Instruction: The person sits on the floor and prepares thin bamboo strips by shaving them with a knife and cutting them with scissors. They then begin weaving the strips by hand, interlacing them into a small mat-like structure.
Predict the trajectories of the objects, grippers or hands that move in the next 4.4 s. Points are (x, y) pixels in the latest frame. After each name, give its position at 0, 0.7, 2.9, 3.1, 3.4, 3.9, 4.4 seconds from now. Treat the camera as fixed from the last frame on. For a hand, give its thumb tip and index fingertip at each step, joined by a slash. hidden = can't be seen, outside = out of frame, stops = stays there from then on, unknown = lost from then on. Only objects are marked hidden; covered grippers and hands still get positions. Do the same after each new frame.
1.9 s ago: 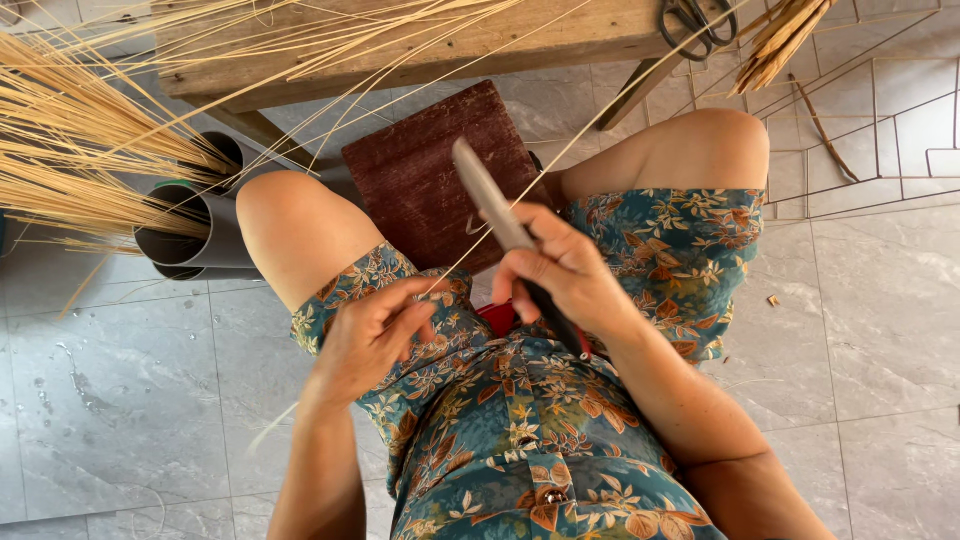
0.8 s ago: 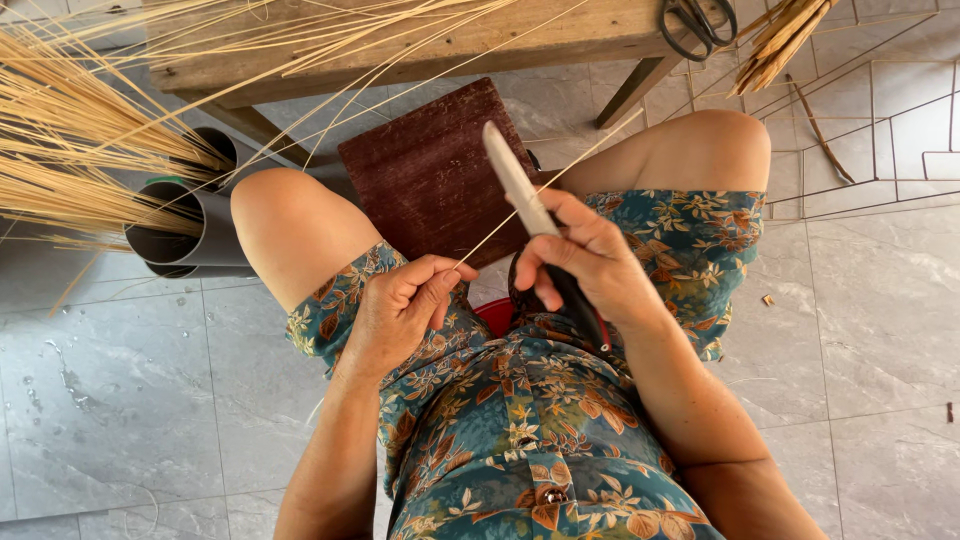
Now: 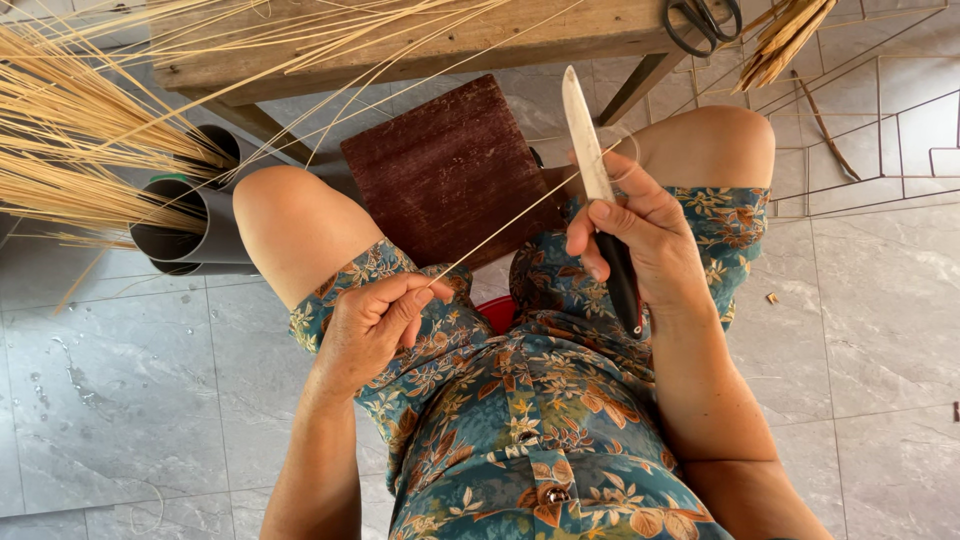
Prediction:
knife with black handle: (603, 202) (533, 239) hidden outside outside outside outside
small bunch of thin bamboo strips: (498, 231) (473, 233) (243, 174) (319, 165) (372, 92) outside (286, 34)
left hand: (430, 293)/(447, 293) (430, 281)/(448, 283) (295, 232)/(317, 240) (332, 228)/(356, 234) (367, 231)/(392, 241) (325, 244)/(350, 241) (329, 232)/(353, 232)
right hand: (599, 202)/(590, 157) (533, 255)/(518, 188) unknown

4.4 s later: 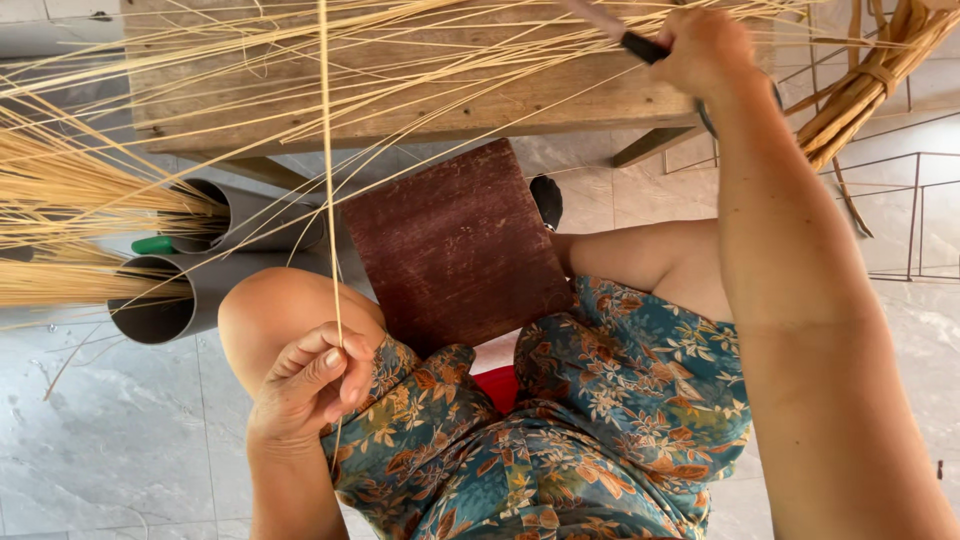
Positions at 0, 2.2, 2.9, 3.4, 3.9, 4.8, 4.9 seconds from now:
knife with black handle: (630, 40) hidden (616, 59) stops
gathered thin bamboo strips: hidden (202, 246) (287, 186) (252, 181) (190, 245) (363, 184) (339, 184)
left hand: (332, 353)/(358, 352) (213, 307)/(254, 284) (314, 231)/(345, 226) (279, 200)/(308, 178) (161, 221)/(154, 178) (379, 178)/(407, 159) (345, 173)/(369, 150)

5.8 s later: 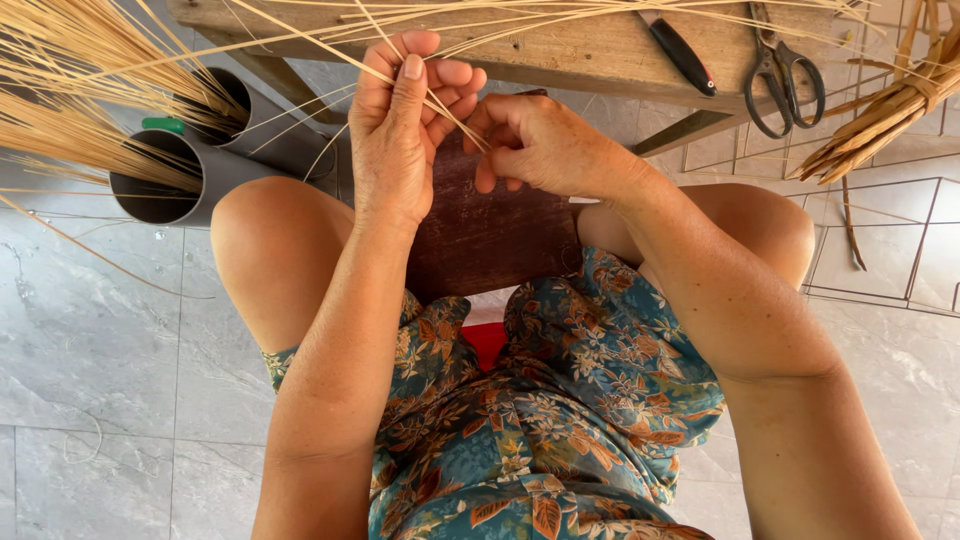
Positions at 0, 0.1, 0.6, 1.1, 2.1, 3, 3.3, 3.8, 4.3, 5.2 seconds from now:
thin bamboo strip: hidden hidden hidden hidden hidden (535, 151) (505, 68) (518, 83) (534, 101) (527, 95)
gathered thin bamboo strips: (402, 75) (399, 76) (412, 64) (204, 54) (476, 13) (417, 47) (339, 44) (511, 102) (504, 110) (505, 113)
left hand: (410, 58)/(431, 43) (406, 59)/(426, 42) (431, 75)/(463, 58) (210, 60)/(230, 36) (493, 67)/(513, 42) (435, 57)/(463, 50) (349, 35)/(372, 4) (517, 136)/(544, 141) (513, 139)/(541, 149) (510, 133)/(543, 141)
right hand: (488, 159)/(475, 148) (496, 152)/(475, 145) (516, 118)/(498, 125) (631, 30)/(626, 14) unknown

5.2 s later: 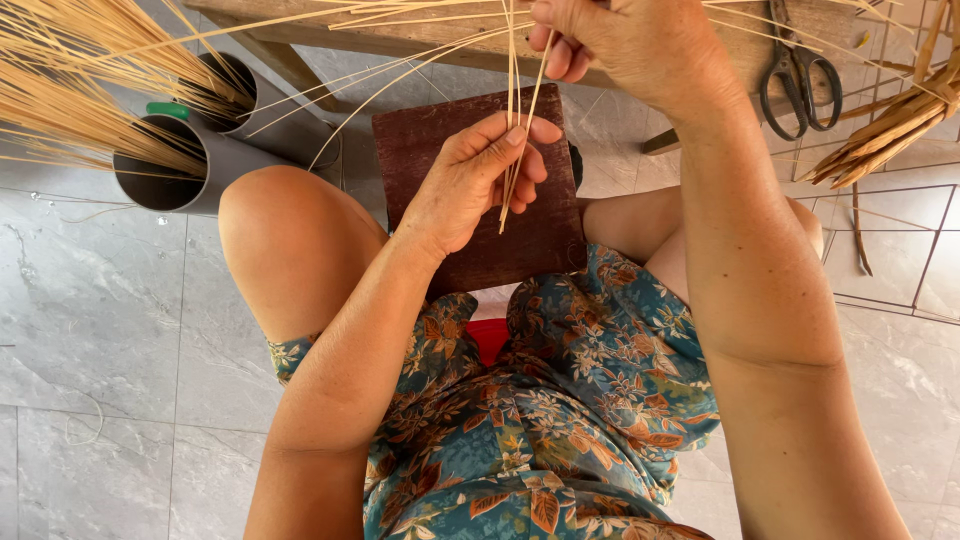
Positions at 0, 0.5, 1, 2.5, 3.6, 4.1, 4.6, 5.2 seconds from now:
thin bamboo strip: hidden hidden hidden hidden hidden hidden (691, 24) (487, 55)
gathered thin bamboo strips: (513, 105) (517, 108) (510, 113) (513, 109) (266, 24) (279, 24) (444, 50) (463, 83)
left hand: (518, 126)/(551, 135) (520, 127)/(553, 126) (513, 120)/(547, 121) (510, 124)/(545, 135) (273, 47)/(310, 50) (287, 43)/(325, 43) (457, 82)/(487, 84) (472, 92)/(505, 102)
right hand: outside/(539, 15) (512, 23)/(514, 21) (508, 58)/(499, 34) (518, 31)/(518, 37) (720, 6)/(714, 9) unknown

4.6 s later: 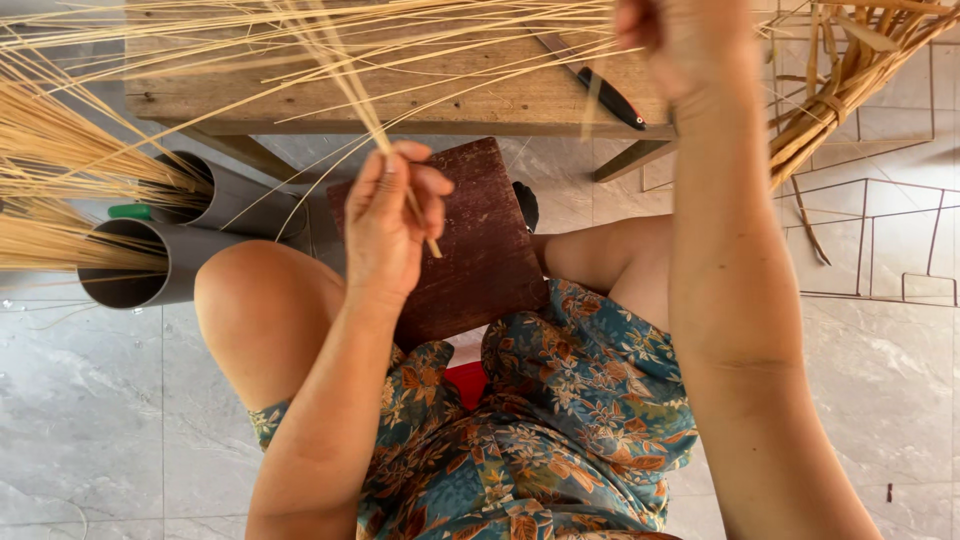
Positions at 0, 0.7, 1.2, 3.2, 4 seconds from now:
thin bamboo strip: (597, 75) (415, 128) (398, 96) hidden hidden
gathered thin bamboo strips: (375, 129) (399, 153) (391, 137) (432, 147) (278, 128)
left hand: (391, 155)/(420, 153) (409, 160)/(442, 164) (407, 166)/(434, 174) (438, 168)/(464, 175) (283, 127)/(306, 119)
right hand: outside (411, 127)/(420, 131) (400, 137)/(411, 143) unknown

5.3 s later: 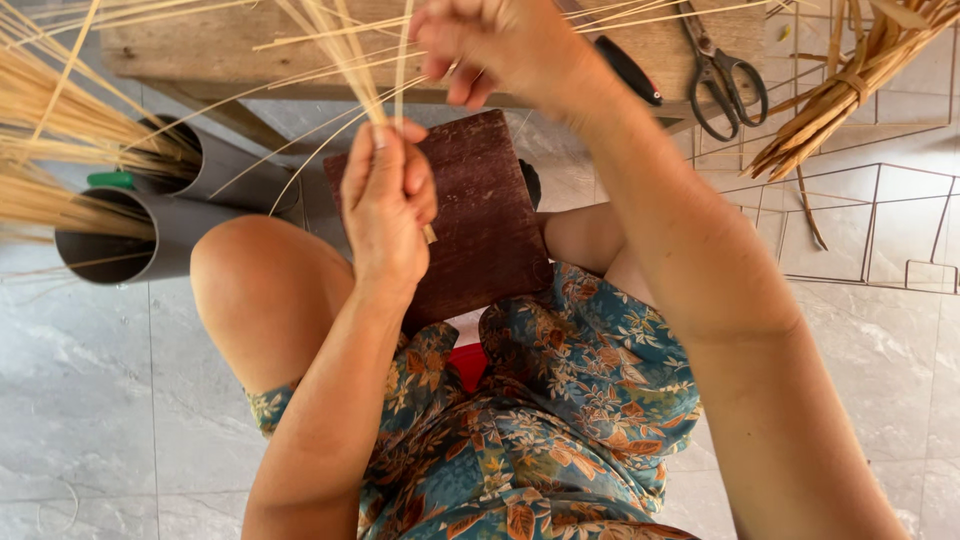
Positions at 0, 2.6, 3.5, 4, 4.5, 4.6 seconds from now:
gathered thin bamboo strips: (375, 114) (456, 124) (435, 116) (434, 119) (378, 110) (372, 111)
left hand: (382, 131)/(413, 137) (462, 148)/(488, 165) (443, 139)/(468, 156) (438, 137)/(461, 152) (378, 109)/(407, 115) (375, 112)/(404, 118)

